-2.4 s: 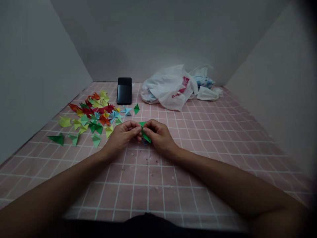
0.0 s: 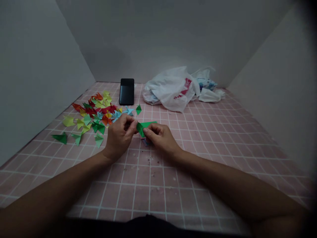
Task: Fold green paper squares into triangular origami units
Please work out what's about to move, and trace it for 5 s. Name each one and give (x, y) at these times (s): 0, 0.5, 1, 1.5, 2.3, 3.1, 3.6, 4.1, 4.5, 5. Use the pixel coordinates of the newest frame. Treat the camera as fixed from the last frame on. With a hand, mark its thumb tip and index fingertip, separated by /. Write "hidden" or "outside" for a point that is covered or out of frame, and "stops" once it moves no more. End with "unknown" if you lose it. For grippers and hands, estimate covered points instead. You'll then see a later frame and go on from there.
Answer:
left hand: (137, 122)/(134, 125) (141, 125)/(138, 128) (145, 129)/(140, 124) (146, 130)/(146, 127) (149, 135)/(148, 130) (144, 132)/(144, 130) (144, 129)/(141, 125) (142, 125)/(139, 115) (144, 127)/(142, 125) (143, 127)/(144, 128)
right hand: (142, 128)/(146, 137) (142, 129)/(144, 130) (143, 130)/(147, 133) (145, 128)/(150, 132) (147, 124)/(152, 129) (147, 122)/(150, 126) (142, 131)/(146, 123) (149, 121)/(150, 121) (145, 125)/(147, 124) (146, 122)/(146, 125)

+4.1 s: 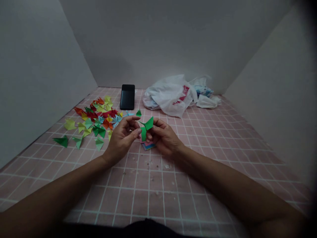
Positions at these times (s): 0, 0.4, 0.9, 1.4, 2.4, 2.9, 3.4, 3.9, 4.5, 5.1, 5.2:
left hand: (142, 130)/(140, 119) (144, 131)/(142, 130) (143, 132)/(145, 132) (140, 130)/(141, 130) (144, 132)/(142, 129) (142, 132)/(142, 131) (143, 133)/(141, 130) (142, 133)/(139, 131) (142, 131)/(137, 129) (146, 133)/(145, 135) (147, 134)/(145, 135)
right hand: (149, 126)/(150, 125) (145, 130)/(147, 128) (146, 127)/(146, 129) (142, 135)/(147, 119) (146, 130)/(149, 130) (144, 132)/(147, 131) (144, 133)/(147, 130) (143, 133)/(147, 131) (144, 135)/(146, 133) (144, 129)/(148, 134) (146, 127)/(149, 134)

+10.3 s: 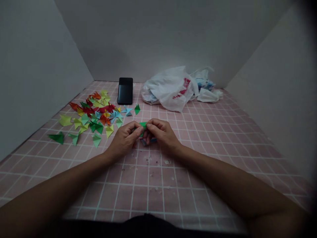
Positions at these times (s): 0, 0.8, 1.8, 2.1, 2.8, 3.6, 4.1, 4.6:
green origami paper: (143, 126) (144, 128) (145, 128) (143, 128) (144, 132) (144, 133) (142, 132) (145, 130)
left hand: (145, 128)/(142, 135) (146, 128)/(139, 134) (138, 120)/(136, 127) (141, 123)/(137, 130) (144, 126)/(141, 131) (143, 126)/(141, 129) (140, 125)/(138, 130) (145, 127)/(142, 130)
right hand: (145, 124)/(145, 131) (146, 121)/(149, 128) (147, 119)/(152, 125) (142, 127)/(147, 132) (142, 127)/(146, 132) (142, 129)/(146, 133) (141, 129)/(144, 133) (145, 125)/(148, 129)

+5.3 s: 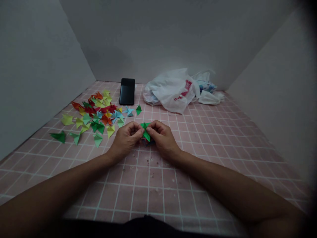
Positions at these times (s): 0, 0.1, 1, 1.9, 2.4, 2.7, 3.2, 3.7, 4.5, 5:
left hand: (147, 129)/(142, 132) (147, 129)/(142, 132) (145, 127)/(139, 125) (150, 131)/(144, 138) (151, 136)/(146, 140) (149, 132)/(144, 136) (144, 125)/(141, 130) (145, 127)/(142, 132) stops
right hand: (145, 128)/(149, 132) (145, 127)/(149, 131) (142, 132)/(147, 126) (145, 124)/(148, 133) (147, 123)/(153, 131) (150, 121)/(154, 128) (143, 128)/(148, 132) stops

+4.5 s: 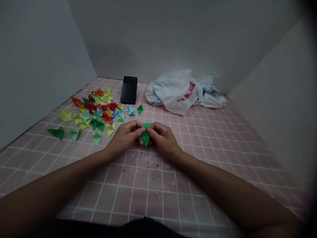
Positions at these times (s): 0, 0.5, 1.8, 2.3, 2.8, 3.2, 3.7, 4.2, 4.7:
green origami paper: (146, 134) (146, 135) (146, 135) (147, 132) (148, 130) (148, 131) (148, 129) (147, 129) (142, 128)
left hand: (147, 129)/(146, 132) (148, 129)/(145, 133) (144, 128)/(141, 133) (146, 126)/(143, 133) (146, 126)/(142, 134) (147, 125)/(143, 133) (145, 125)/(139, 131) (145, 125)/(139, 132) (141, 119)/(139, 122)
right hand: (145, 128)/(149, 135) (145, 129)/(149, 135) (144, 131)/(147, 139) (142, 134)/(148, 139) (143, 133)/(146, 139) (143, 132)/(146, 140) (139, 137)/(145, 142) (139, 137)/(145, 143) (140, 136)/(145, 141)

